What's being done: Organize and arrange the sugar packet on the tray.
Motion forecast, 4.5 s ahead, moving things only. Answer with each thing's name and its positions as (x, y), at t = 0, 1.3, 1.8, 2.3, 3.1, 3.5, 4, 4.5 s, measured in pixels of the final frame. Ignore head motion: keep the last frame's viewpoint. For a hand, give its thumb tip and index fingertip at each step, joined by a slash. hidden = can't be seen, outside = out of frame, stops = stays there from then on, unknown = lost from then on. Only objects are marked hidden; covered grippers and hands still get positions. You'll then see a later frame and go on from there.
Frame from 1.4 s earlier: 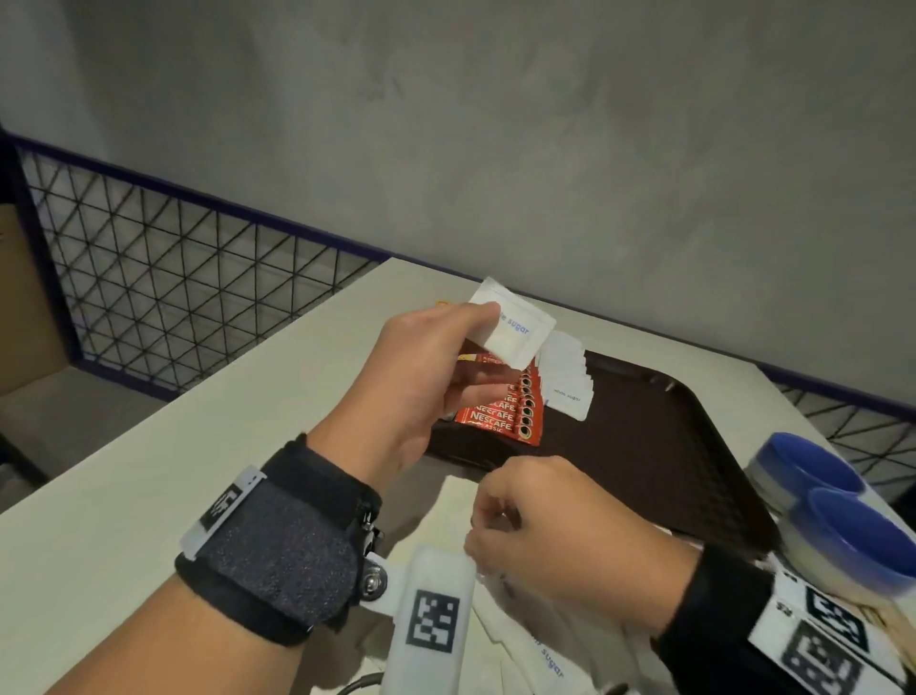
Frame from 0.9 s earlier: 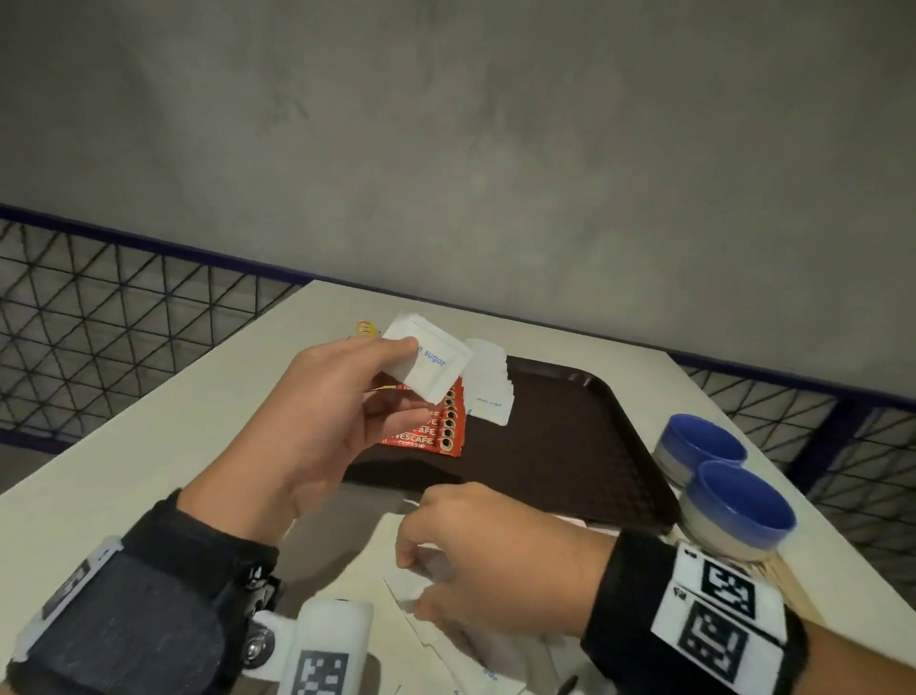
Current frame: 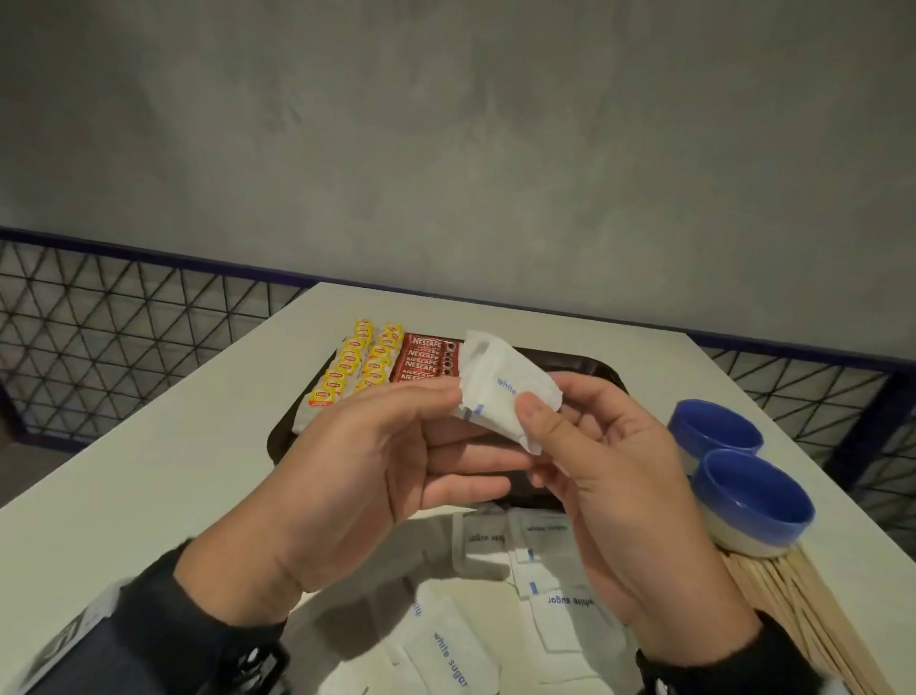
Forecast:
small stack of white sugar packets: (508, 391) (511, 411) (485, 409) (480, 412) (470, 417) stops
pair of white sugar packets: hidden (430, 628) (430, 628) (430, 628) (430, 608) (437, 540) (408, 383) (461, 413)
left hand: (462, 400)/(517, 399) (333, 314)/(343, 316) (312, 309)/(319, 311) (281, 304)/(286, 308) (304, 309)/(320, 311) (333, 324)/(342, 331) (437, 400)/(449, 389) (440, 411)/(458, 411)
right hand: (535, 408)/(533, 382) (530, 407)/(529, 405) (492, 420)/(503, 406) (415, 537)/(393, 469) (423, 675)/(387, 563) (399, 568)/(417, 535) (396, 443)/(411, 393) (479, 419)/(472, 409)

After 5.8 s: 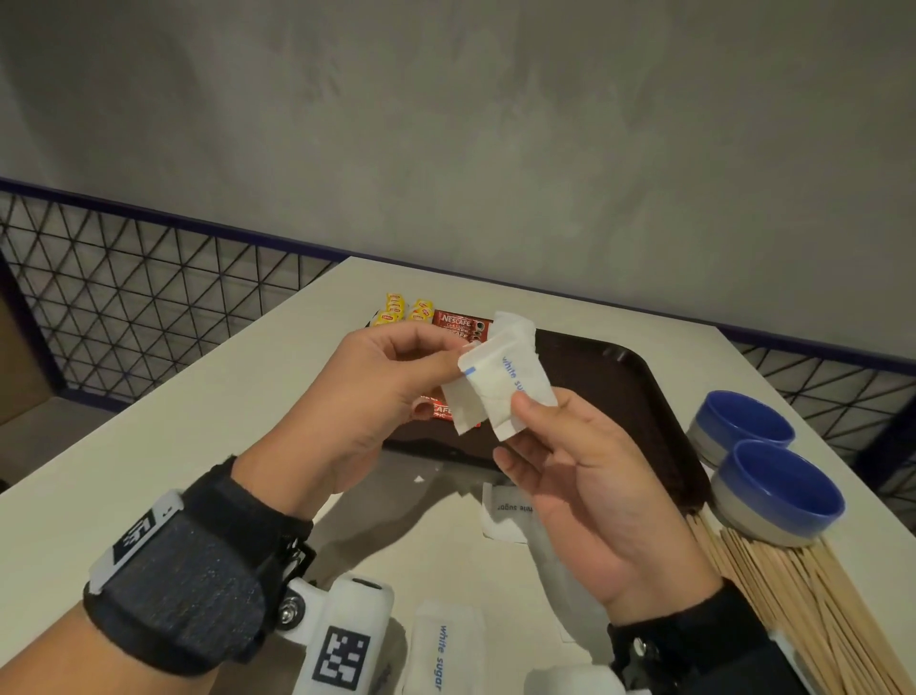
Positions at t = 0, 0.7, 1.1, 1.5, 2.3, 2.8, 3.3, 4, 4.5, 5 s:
pair of white sugar packets: (499, 384) (503, 396) (503, 396) (541, 362) (521, 396) (521, 401) (520, 406) (511, 399) stops
white sugar packet: (365, 647) (365, 647) (365, 647) (365, 647) (365, 647) (365, 647) (365, 647) (365, 647) (365, 647) (454, 586)
left hand: (477, 357)/(475, 356) (481, 387)/(486, 381) (480, 394)/(484, 376) (446, 335)/(449, 335) (397, 303)/(403, 309) (404, 308)/(411, 312) (403, 312)/(408, 316) (375, 291)/(378, 296) (294, 266)/(299, 268) (367, 290)/(370, 296)
right hand: (519, 405)/(503, 389) (516, 407)/(515, 385) (515, 408)/(512, 385) (546, 373)/(557, 370) (532, 401)/(538, 395) (504, 412)/(521, 377) (509, 404)/(526, 382) (496, 382)/(516, 353) outside/(278, 620) (459, 582)/(433, 588)

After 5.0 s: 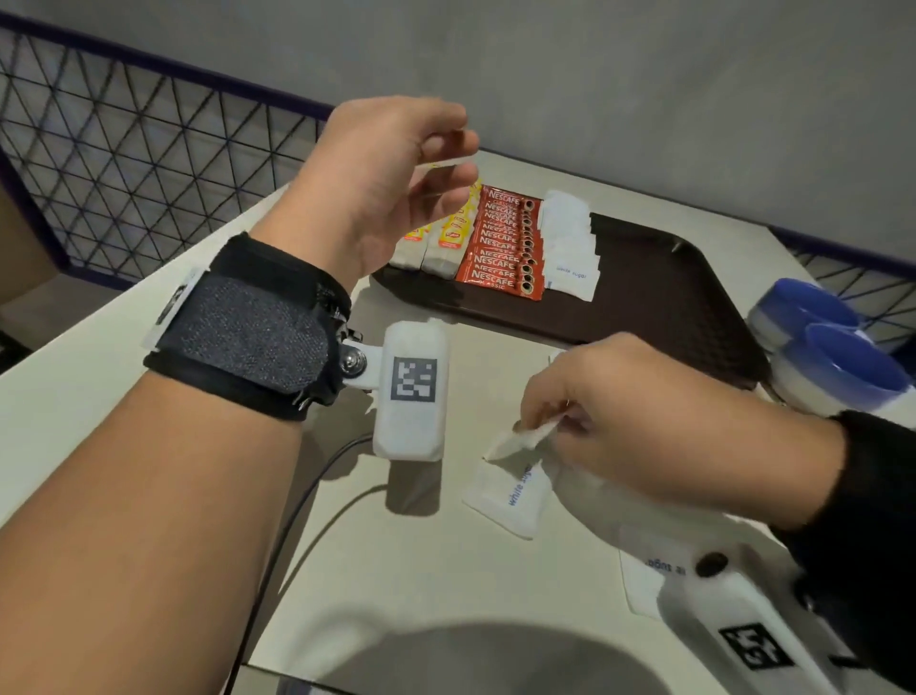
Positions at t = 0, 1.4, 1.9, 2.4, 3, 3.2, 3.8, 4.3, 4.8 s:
white sugar packet: (524, 438) (547, 240) (567, 251) (585, 277) (625, 301) (616, 316) (591, 292) (584, 294) (569, 287)
white sugar packet: (536, 480) (536, 480) (593, 460) (619, 302) (624, 306) (613, 322) (590, 295) (584, 297) (569, 289)
left hand: (459, 117)/(458, 129) (541, 232)/(561, 217) (578, 241)/(577, 229) (554, 320)/(603, 261) (618, 323)/(642, 269) (583, 347)/(630, 267) (491, 171)/(491, 152) (480, 160)/(485, 141) (484, 163)/(488, 147)
right hand: (549, 426)/(521, 430) (564, 494)/(537, 395) (596, 426)/(594, 403) (679, 316)/(656, 294) (656, 287)/(653, 284) (638, 320)/(630, 296) (606, 290)/(605, 291) (583, 306)/(600, 275) (570, 295)/(598, 244)

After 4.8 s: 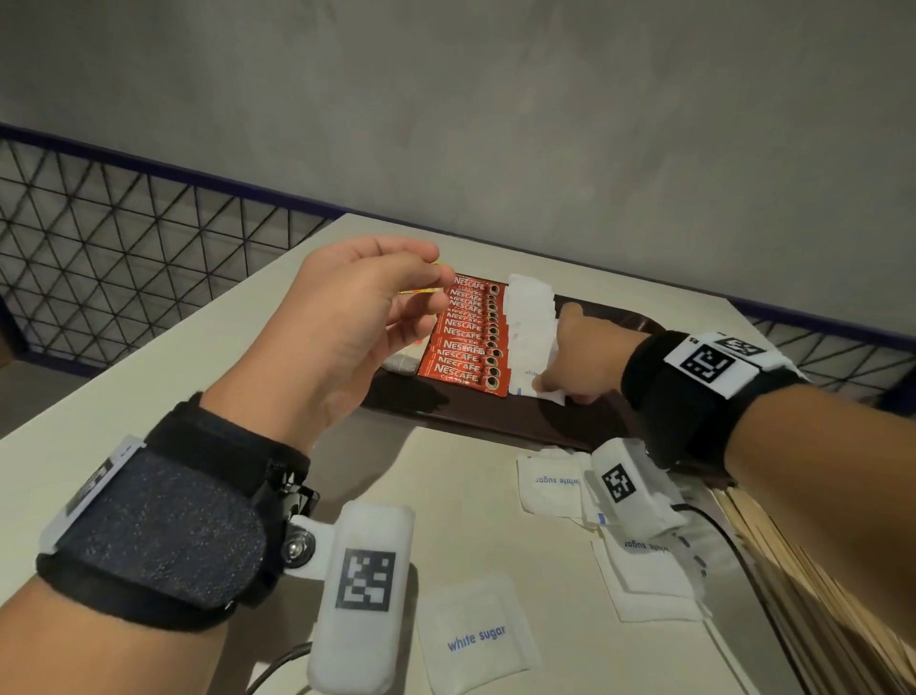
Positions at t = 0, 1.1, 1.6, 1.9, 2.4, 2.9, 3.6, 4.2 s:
white sugar packet: (535, 375) (555, 388) (555, 388) hidden hidden hidden hidden hidden
white sugar packet: (619, 522) (619, 522) (591, 530) (617, 442) (574, 370) (595, 246) (581, 305) (568, 305)
left hand: (432, 271)/(435, 256) (462, 282)/(468, 269) (496, 318)/(500, 301) (547, 325)/(529, 410) (543, 380)/(560, 358) (508, 329)/(515, 321) (504, 365)/(514, 369) (497, 365)/(508, 364)
right hand: (537, 385)/(562, 331) (599, 656)/(553, 480) (575, 570)/(570, 515) (608, 436)/(602, 448) (575, 365)/(565, 296) (607, 253)/(605, 249) (591, 316)/(590, 293) (564, 298)/(589, 272)

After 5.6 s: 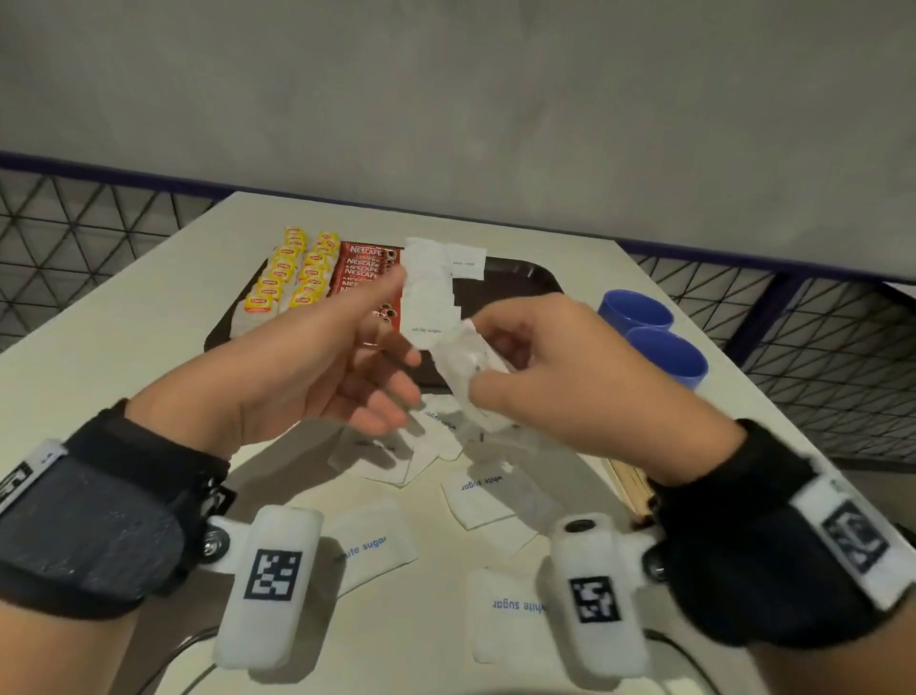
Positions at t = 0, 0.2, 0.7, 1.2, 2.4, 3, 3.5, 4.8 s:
white sugar packet: (474, 371) (420, 357) (460, 325) (462, 332) (484, 212) (470, 272) (466, 272) hidden
white sugar packet: hidden hidden (429, 318) (406, 312) (338, 290) (349, 279) (350, 292) (395, 268)
white sugar packet: hidden hidden (409, 318) (394, 312) (339, 291) (352, 296) (352, 308) (345, 274)
left hand: (409, 279)/(419, 367) (423, 278)/(469, 370) (441, 339)/(444, 295) (433, 347)/(436, 291) (355, 289)/(346, 261) (370, 294)/(376, 265) (369, 306)/(372, 279) (360, 269)/(382, 258)
right hand: (471, 375)/(470, 371) (412, 377)/(413, 371) (457, 334)/(462, 304) (463, 339)/(459, 319) (494, 211)/(500, 214) (464, 271)/(484, 251) (466, 279)/(481, 242) (398, 280)/(397, 265)

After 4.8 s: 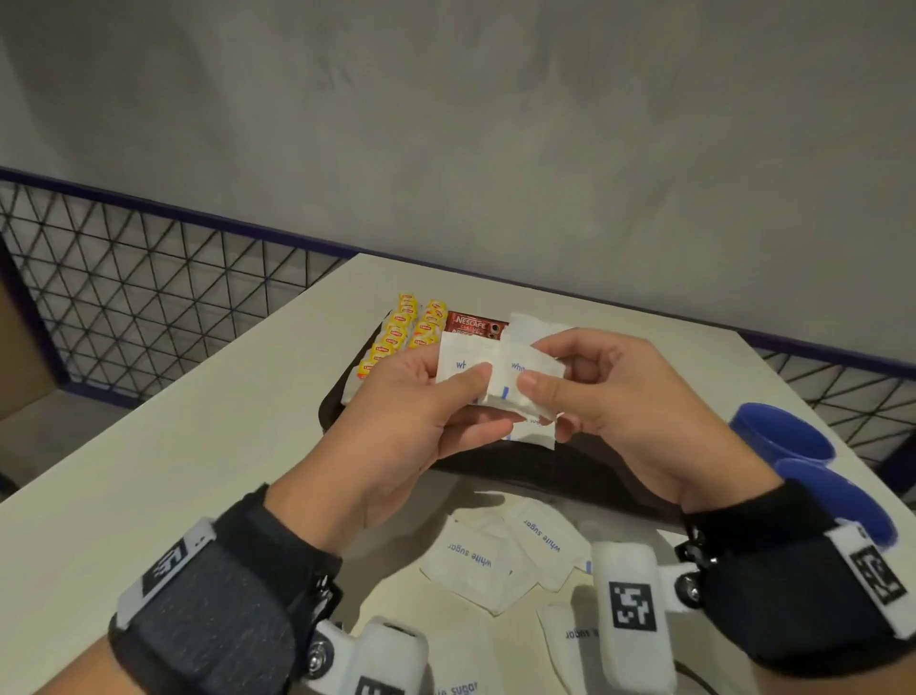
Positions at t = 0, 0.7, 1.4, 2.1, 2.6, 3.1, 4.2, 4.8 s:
white sugar packet: (527, 377) (552, 371) (587, 363) (577, 358) (575, 360) (573, 377) (573, 377) hidden
white sugar packet: (468, 368) (472, 371) (462, 368) (462, 374) (461, 369) (500, 388) (540, 439) (532, 404)
white sugar packet: (594, 545) (594, 545) (594, 545) (594, 545) (594, 545) (610, 558) (606, 444) (554, 397)
left hand: (484, 366)/(506, 355) (479, 390)/(492, 360) (470, 386)/(485, 350) (472, 393)/(487, 359) (471, 390)/(482, 354) (489, 368)/(506, 366) (520, 429)/(530, 441) (534, 435)/(525, 374)
right hand: (522, 382)/(520, 363) (557, 372)/(556, 361) (598, 365)/(601, 359) (571, 372)/(593, 357) (574, 355)/(584, 352) (604, 580)/(623, 572) (602, 455)/(590, 404) (558, 400)/(571, 394)

